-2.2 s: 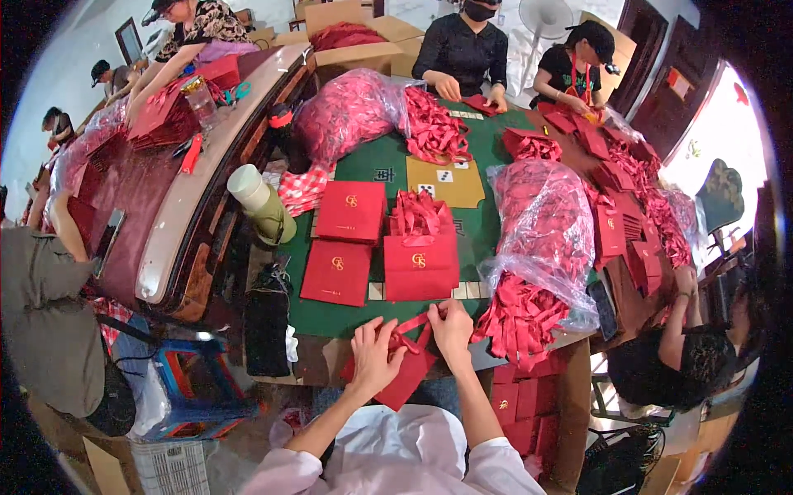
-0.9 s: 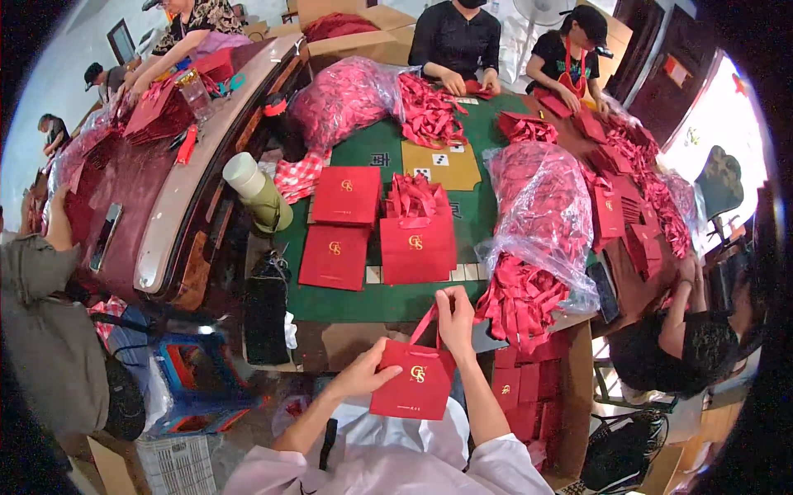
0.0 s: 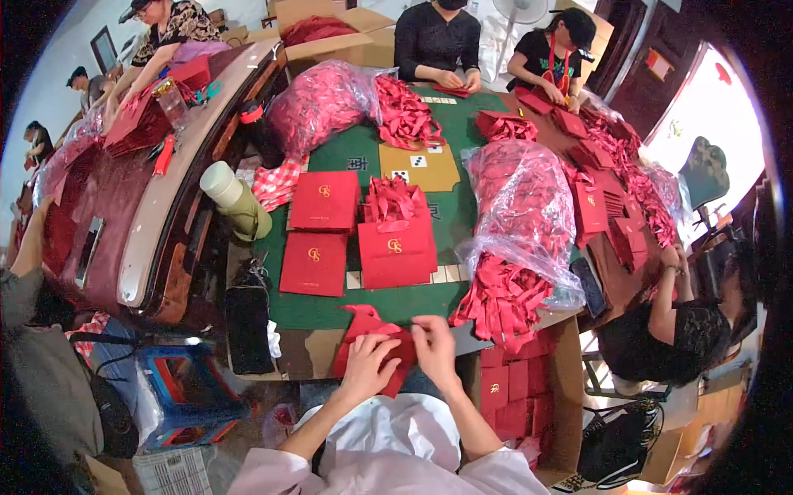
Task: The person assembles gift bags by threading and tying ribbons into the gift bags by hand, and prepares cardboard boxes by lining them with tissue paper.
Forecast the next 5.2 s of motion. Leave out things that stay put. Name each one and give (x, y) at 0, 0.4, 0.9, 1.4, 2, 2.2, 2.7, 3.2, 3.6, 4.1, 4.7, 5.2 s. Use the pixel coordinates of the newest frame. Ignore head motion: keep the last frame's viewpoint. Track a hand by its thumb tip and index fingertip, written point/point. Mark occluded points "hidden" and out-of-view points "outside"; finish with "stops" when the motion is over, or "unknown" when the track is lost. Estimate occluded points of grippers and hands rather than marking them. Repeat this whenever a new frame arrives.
red paper gift bag with gold logo: (375, 355) (381, 356) (395, 359) (392, 360) (395, 357) (396, 358) (391, 358) (392, 359) (389, 359) (390, 360) stops
red satin ribbon: hidden (461, 320) (422, 327) (418, 325) (415, 328) (413, 326) (412, 334) (406, 333) (401, 334) (401, 334) (394, 324) (393, 324)
left hand: (396, 364)/(396, 343) (377, 396)/(384, 358) (391, 342)/(385, 328) (399, 302)/(398, 298) (404, 333)/(402, 327) (407, 338)/(405, 333) (389, 327)/(390, 313) (397, 333)/(397, 320) (389, 333)/(391, 325) (390, 336)/(394, 327) (396, 343)/(402, 339) (404, 346)/(396, 337)
right hand: (417, 327)/(419, 321) (454, 329)/(462, 325) (416, 356)/(415, 349) (416, 358)/(412, 350) (416, 339)/(418, 334) (419, 327)/(420, 326) (414, 344)/(421, 342) (411, 338)/(418, 340) (409, 342)/(414, 344) (406, 341)/(411, 343) (404, 345)/(412, 344) (413, 336)/(413, 331)

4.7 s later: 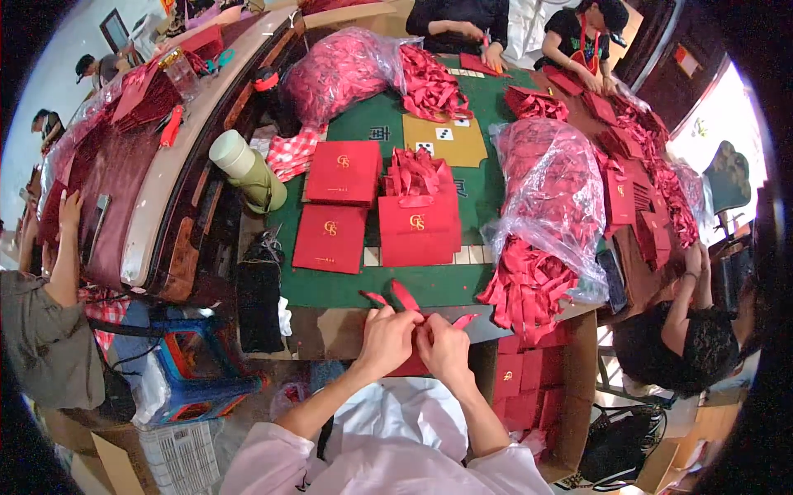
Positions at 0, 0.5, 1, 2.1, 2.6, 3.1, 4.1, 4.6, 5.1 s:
red paper gift bag with gold logo: (409, 346) (409, 347) (402, 335) (414, 332) (412, 330) (412, 330) (418, 336) stops
red satin ribbon: (411, 306) (410, 306) (420, 308) (437, 342) (429, 331) (419, 321) (408, 309) (412, 310) (416, 311)
left hand: (412, 326)/(419, 322) (420, 330)/(413, 319) (424, 337)/(422, 334) (424, 303)/(421, 297) (412, 359)/(409, 351) (395, 338)/(397, 325) (391, 317)/(388, 310) (391, 318)/(389, 313) (388, 324)/(390, 318)
right hand: (420, 329)/(429, 327) (430, 320)/(430, 314) (428, 325)/(426, 325) (433, 342)/(436, 345) (431, 326)/(433, 327) (405, 347)/(408, 335) (403, 321)/(410, 321) (401, 328)/(410, 327) (400, 331)/(409, 331)

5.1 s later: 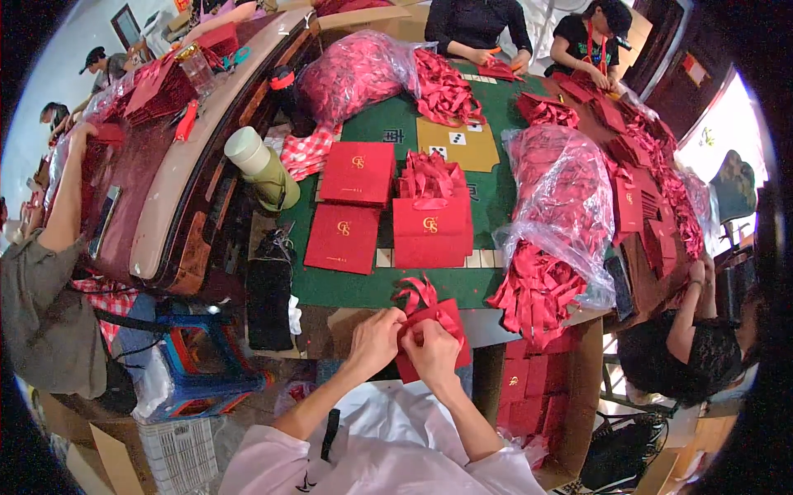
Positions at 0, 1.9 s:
red satin ribbon: (426, 313) (431, 341)
left hand: (397, 325)/(399, 319) (415, 326)/(406, 319)
right hand: (409, 332)/(418, 332) (443, 292)/(454, 295)

